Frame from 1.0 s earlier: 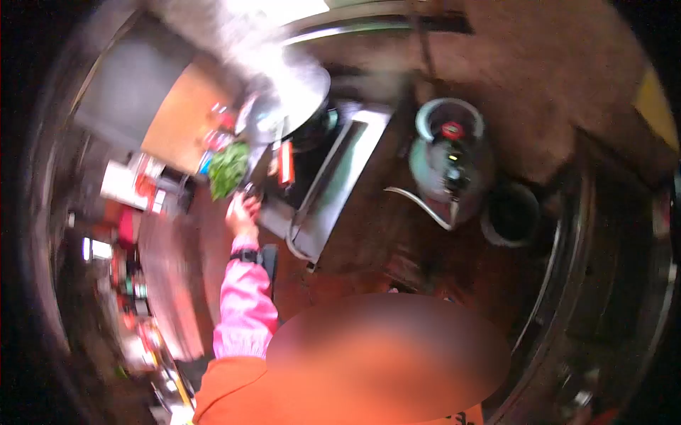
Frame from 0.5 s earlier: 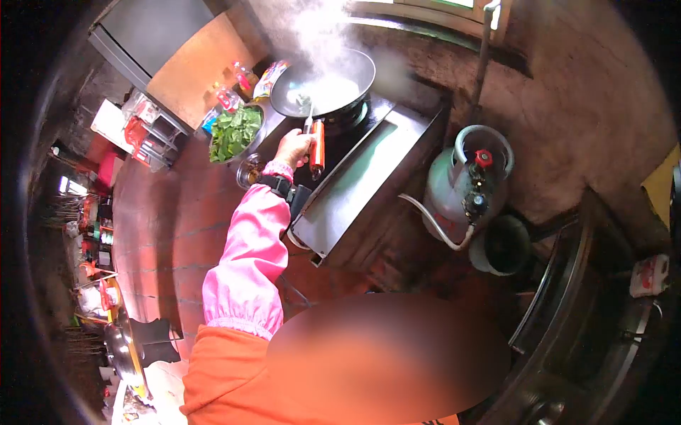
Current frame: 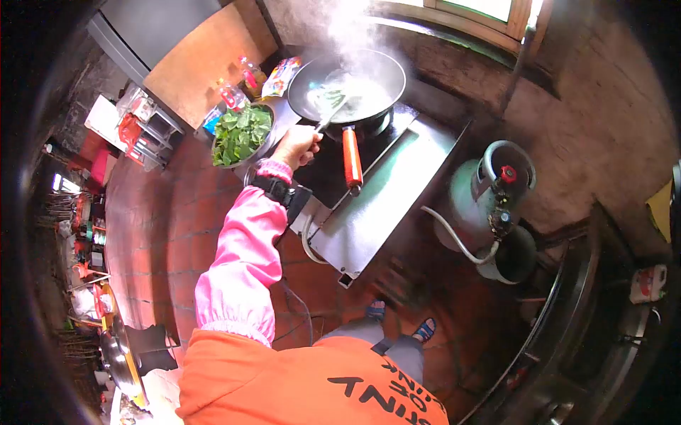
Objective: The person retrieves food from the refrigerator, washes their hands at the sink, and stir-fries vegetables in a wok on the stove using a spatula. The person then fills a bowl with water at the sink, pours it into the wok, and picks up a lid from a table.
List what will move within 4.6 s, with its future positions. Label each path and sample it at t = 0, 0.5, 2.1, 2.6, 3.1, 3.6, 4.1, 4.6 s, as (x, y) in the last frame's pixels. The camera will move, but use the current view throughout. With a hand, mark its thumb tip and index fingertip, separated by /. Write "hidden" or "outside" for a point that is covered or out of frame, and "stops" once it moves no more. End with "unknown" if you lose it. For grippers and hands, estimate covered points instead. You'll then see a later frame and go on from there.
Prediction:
metal spatula: (331, 114) (300, 115) (375, 118) (377, 243) (260, 184) (187, 260) (167, 292) (151, 296)
left hand: (318, 135)/(316, 137) (279, 137)/(282, 128) (352, 194)/(343, 164) (345, 301)/(336, 255) (230, 287)/(229, 269) (241, 393)/(244, 394) (250, 414)/(257, 416) (168, 366)/(170, 366)
right hand: (527, 374)/(533, 370) (520, 385)/(524, 383) outside (376, 305)/(377, 290) (274, 251)/(277, 250) (217, 288)/(221, 288) (191, 311)/(193, 312) (166, 312)/(168, 315)

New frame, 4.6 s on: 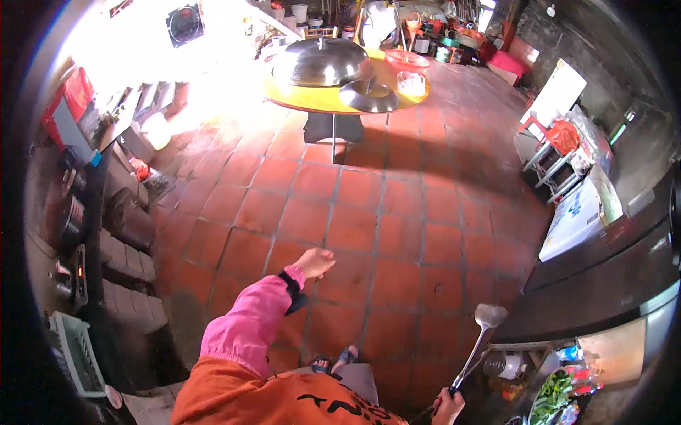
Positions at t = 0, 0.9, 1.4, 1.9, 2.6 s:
metal spatula: (475, 347) (476, 184) (475, 210) (484, 323) outside
steel wok lid with black handle: (368, 97) (372, 88) (373, 99) (444, 179) (556, 420)
left hand: (333, 263)/(331, 263) (373, 88)/(369, 87) (375, 81)/(373, 84) (457, 163)/(458, 165) (570, 416)/(568, 416)
right hand: (449, 389)/(445, 393) (466, 207)/(464, 210) (456, 223)/(455, 228) (446, 329)/(441, 333) outside

